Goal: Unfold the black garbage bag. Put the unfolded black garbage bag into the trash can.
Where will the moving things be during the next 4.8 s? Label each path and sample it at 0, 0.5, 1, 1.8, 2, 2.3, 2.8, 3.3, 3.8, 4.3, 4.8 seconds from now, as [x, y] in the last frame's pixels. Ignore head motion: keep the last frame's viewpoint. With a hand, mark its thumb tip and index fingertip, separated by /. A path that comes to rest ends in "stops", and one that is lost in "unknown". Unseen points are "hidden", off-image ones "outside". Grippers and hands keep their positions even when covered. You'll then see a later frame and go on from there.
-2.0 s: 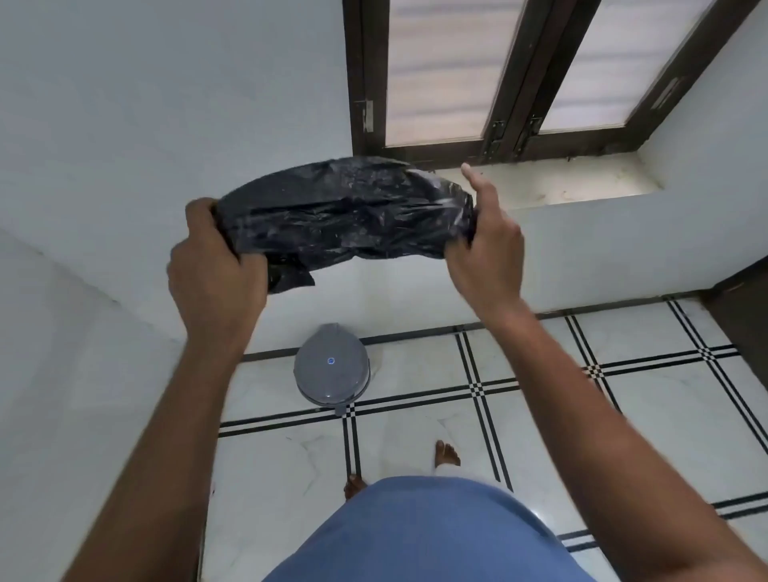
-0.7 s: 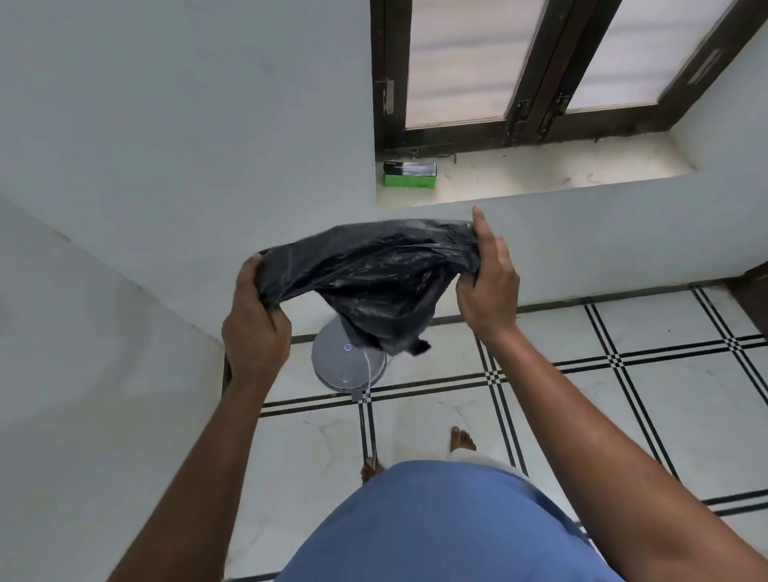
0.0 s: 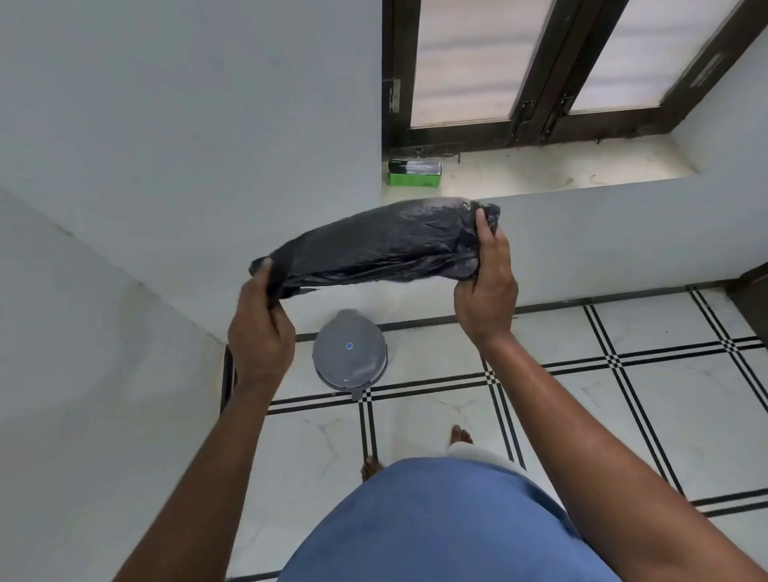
black garbage bag: [378, 244] [381, 374] [385, 404] [406, 369] [417, 360] [436, 363] [448, 357] [438, 345] [423, 345] [420, 345] [396, 369]
left hand: [264, 308]/[262, 271] [271, 329]/[277, 326] [294, 429]/[299, 437] [328, 361]/[329, 345] [321, 357]/[321, 322] [377, 350]/[359, 358] [380, 340]/[358, 334] [405, 310]/[410, 318] [404, 299]/[410, 314] [389, 349]/[380, 333] [346, 373]/[359, 365]
right hand: [473, 266]/[486, 214] [449, 355]/[441, 361] [467, 407]/[462, 418] [439, 323]/[426, 323] [445, 317]/[441, 322] [478, 317]/[474, 320] [476, 307]/[482, 322] [447, 301]/[469, 305] [434, 306]/[428, 307] [446, 309]/[452, 321] [417, 327]/[422, 344]

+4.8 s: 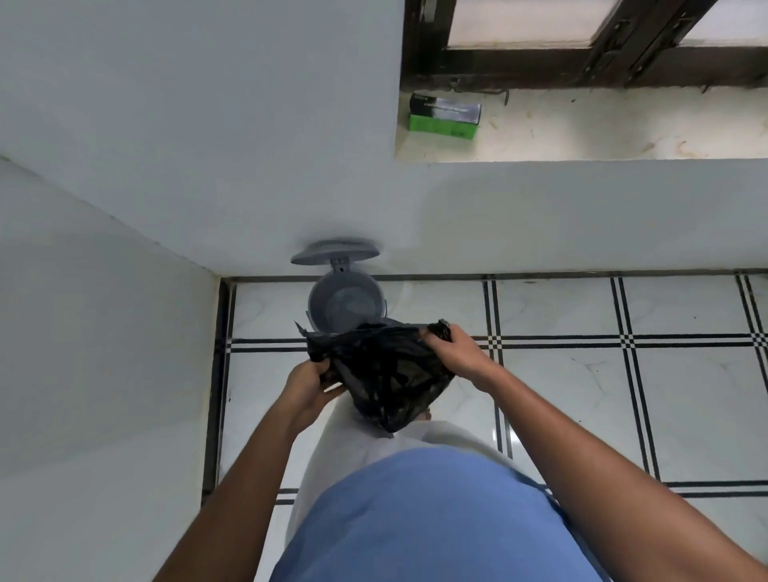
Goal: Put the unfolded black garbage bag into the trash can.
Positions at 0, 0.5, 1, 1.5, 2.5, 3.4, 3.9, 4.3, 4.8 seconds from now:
black garbage bag: [386, 370] [332, 318] [333, 307] [336, 308] [347, 316] [345, 314] [342, 297] [343, 297] [344, 304]
left hand: [329, 368]/[345, 359] [291, 313]/[299, 304] [311, 304]/[315, 298] [323, 299]/[324, 300] [322, 337]/[314, 338] [300, 316]/[301, 314] [316, 295]/[310, 295] [297, 288]/[304, 284] [320, 281]/[322, 285]
right hand: [417, 326]/[421, 341] [352, 286]/[369, 289] [342, 284]/[356, 287] [345, 289]/[354, 290] [385, 326]/[391, 331] [389, 311]/[389, 306] [374, 283]/[379, 289] [378, 269]/[379, 268] [369, 274]/[372, 277]

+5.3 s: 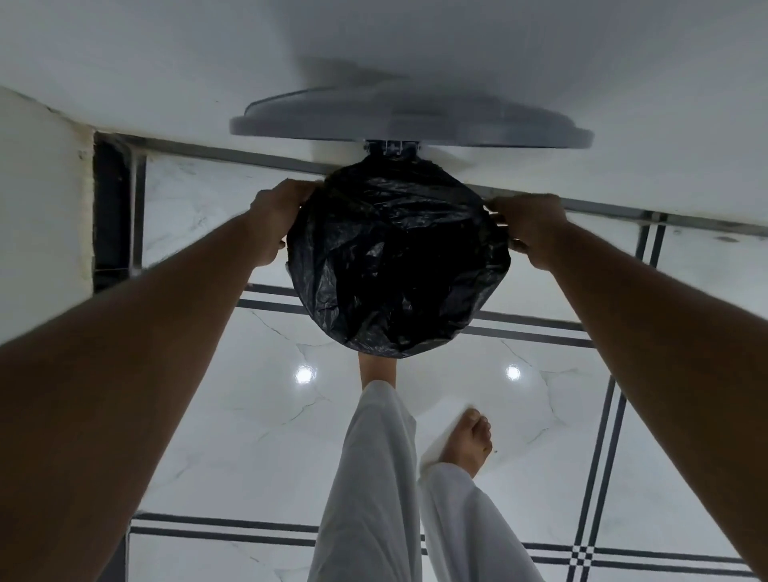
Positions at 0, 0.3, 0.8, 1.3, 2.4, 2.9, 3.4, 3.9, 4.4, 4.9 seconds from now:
black garbage bag: [396, 254] [408, 254] [397, 255] [382, 246] [406, 274] [412, 263] [409, 262] [405, 267] [396, 269] [388, 260]
left hand: [325, 183]/[320, 201] [343, 239]/[333, 237] [377, 281]/[367, 221] [417, 289]/[375, 251] unknown
right hand: [493, 207]/[486, 211] [531, 209]/[526, 225] [469, 194]/[477, 199] [478, 211]/[471, 221] [481, 212]/[476, 217] [478, 203]/[471, 214] [505, 268]/[489, 284] [477, 329]/[466, 322] [500, 243]/[514, 227] [461, 174]/[459, 188]

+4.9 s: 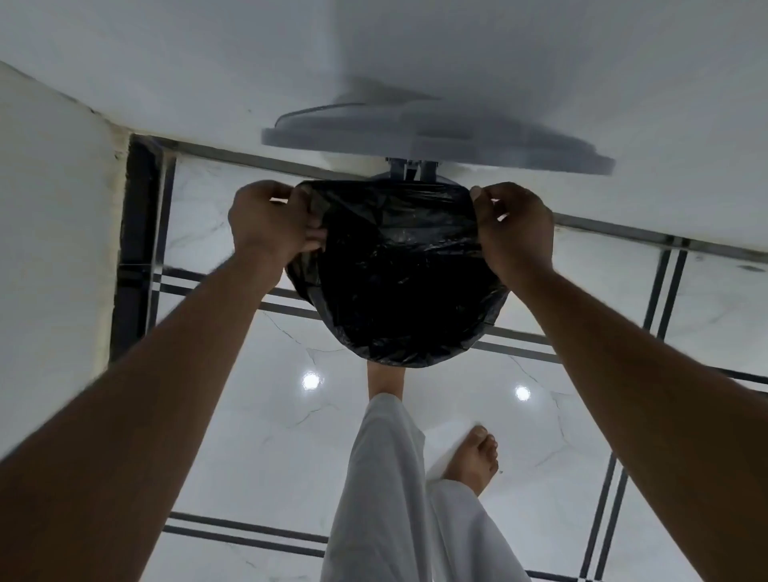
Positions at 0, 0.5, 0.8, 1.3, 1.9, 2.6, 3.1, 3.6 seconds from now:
black garbage bag: [402, 269] [405, 264] [407, 262] [408, 262] [408, 267] [408, 267] [416, 283] [416, 283]
gray trash can lid: [437, 137] [437, 137] [437, 137] [437, 137] [437, 137] [437, 137] [437, 137] [443, 172]
left hand: [304, 186]/[304, 204] [353, 180]/[348, 193] [343, 195]/[351, 204] [349, 170]/[355, 196] [284, 220]/[303, 239] [295, 276]/[319, 290] [326, 294]/[322, 300] [340, 169]/[331, 139]
right hand: [479, 189]/[476, 202] [486, 190]/[485, 216] [474, 209]/[472, 213] [497, 203]/[474, 222] [528, 233]/[507, 248] [522, 261]/[507, 280] [539, 273]/[521, 277] [572, 197]/[560, 171]

